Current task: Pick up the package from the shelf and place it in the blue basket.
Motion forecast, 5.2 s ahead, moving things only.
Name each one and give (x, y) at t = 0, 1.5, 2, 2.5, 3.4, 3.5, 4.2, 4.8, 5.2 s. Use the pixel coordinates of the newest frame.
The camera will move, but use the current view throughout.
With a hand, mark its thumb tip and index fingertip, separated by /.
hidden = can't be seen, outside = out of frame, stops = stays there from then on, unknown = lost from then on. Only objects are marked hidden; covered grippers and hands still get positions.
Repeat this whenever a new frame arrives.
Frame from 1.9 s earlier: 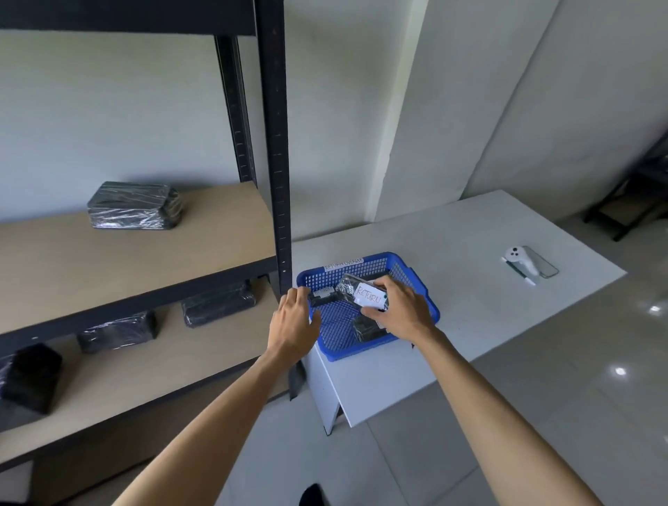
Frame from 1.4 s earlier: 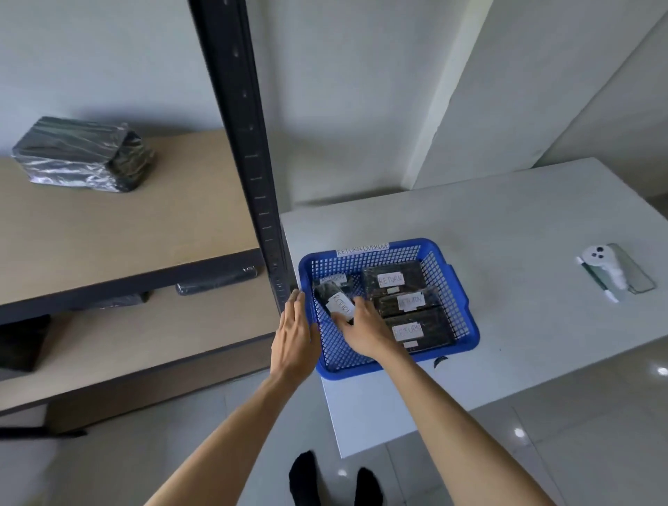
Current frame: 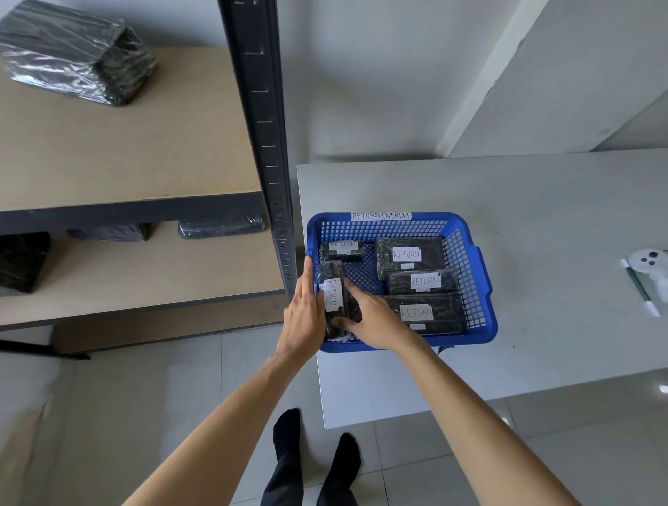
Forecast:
small boxy black package with RETURN label: hidden outside outside outside outside outside (180, 353) (385, 242) (387, 245)
left hand: (321, 288)/(307, 255) outside outside outside outside outside (20, 338)/(53, 266) (308, 235)/(319, 191) (339, 245)/(340, 216)
right hand: (332, 319)/(340, 275) outside outside outside outside outside (153, 387)/(213, 324) (377, 272)/(403, 223) (378, 262)/(414, 240)

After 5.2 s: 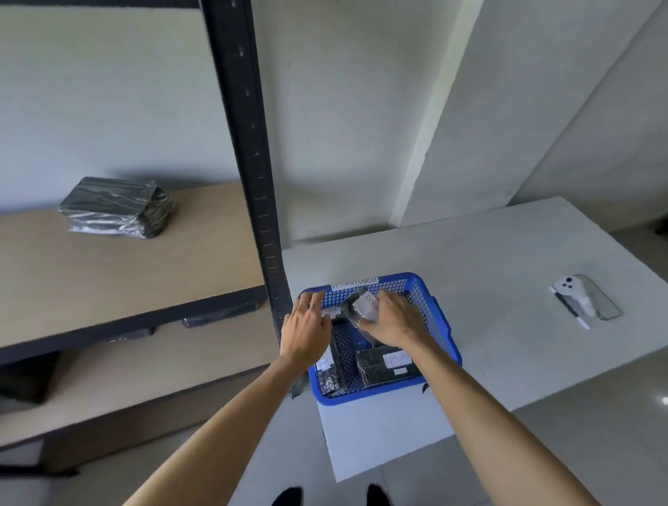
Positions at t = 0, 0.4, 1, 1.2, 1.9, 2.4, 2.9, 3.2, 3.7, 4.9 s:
small boxy black package with RETURN label: (361, 308) (346, 324) (346, 335) stops
left hand: (325, 315)/(322, 293) (318, 343)/(308, 315) (312, 350)/(310, 318) stops
right hand: (357, 322)/(380, 301) (336, 331)/(361, 309) (345, 332)/(350, 311) (346, 336)/(350, 312) (333, 308)/(349, 308) (337, 310)/(341, 304) (344, 301)/(353, 310) (339, 333)/(345, 315) (333, 301)/(352, 310) (337, 297)/(345, 307)

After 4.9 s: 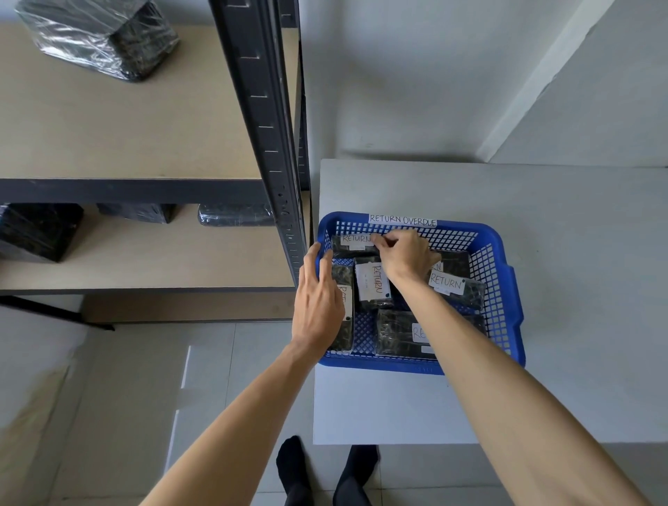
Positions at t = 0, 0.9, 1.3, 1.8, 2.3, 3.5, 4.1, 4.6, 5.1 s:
narrow black wrapped package with RETURN label: (451, 285) (451, 285) (451, 285) (451, 285) (432, 301) (438, 302) (438, 302) (438, 302) (435, 310)
wide black wrapped package with RETURN label: (452, 263) (452, 263) (452, 263) (452, 263) (452, 263) (452, 263) (438, 296) (426, 304) (421, 305)
left hand: (326, 284)/(331, 251) (327, 282)/(331, 250) (326, 283)/(330, 251) (342, 284)/(332, 252) (336, 282)/(332, 254) stops
right hand: (375, 231)/(381, 246) (376, 241)/(388, 252) (379, 242)/(388, 248) (376, 319)/(395, 314) (425, 302)/(428, 277) (443, 257)/(446, 247) (425, 275)/(440, 238) (424, 247)/(432, 246) (435, 311)/(432, 292)

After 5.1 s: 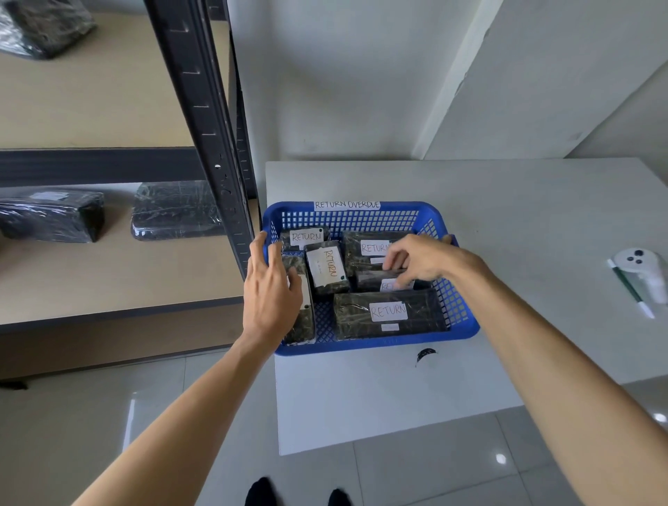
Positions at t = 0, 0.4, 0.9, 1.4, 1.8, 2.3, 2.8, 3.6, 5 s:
small boxy black package with RETURN label: (327, 268) (327, 268) (327, 268) (329, 264) (332, 269) (361, 231) (345, 239) (327, 269) (329, 271)
right hand: (392, 290)/(387, 273) (390, 269)/(384, 266) (339, 236)/(348, 242) (315, 254)/(350, 258) (315, 259)/(353, 260) (350, 218)/(373, 228) (344, 225)/(364, 230) (319, 261)/(326, 240) (314, 270)/(331, 241)

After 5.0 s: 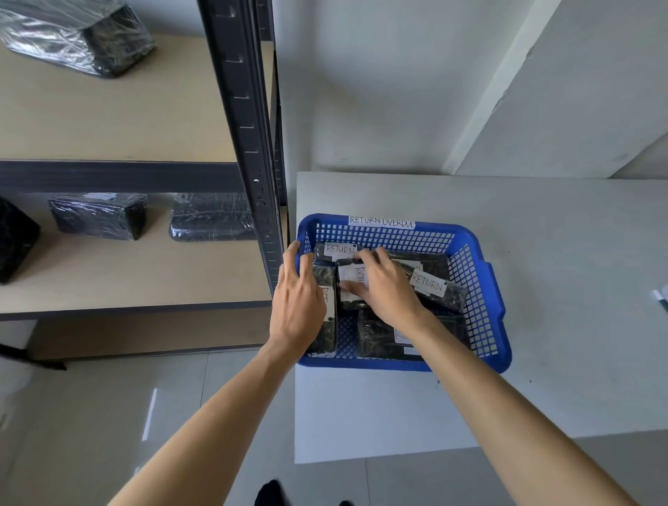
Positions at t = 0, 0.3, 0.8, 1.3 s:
narrow black wrapped package with RETURN label: (431, 287) (419, 275) (423, 304) (431, 309)
left hand: (304, 284)/(311, 260) (305, 285)/(310, 258) (314, 285)/(310, 255) (362, 254)/(356, 207)
right hand: (339, 283)/(358, 255) (410, 281)/(422, 253) (424, 292)/(422, 278) (447, 271)/(443, 265)

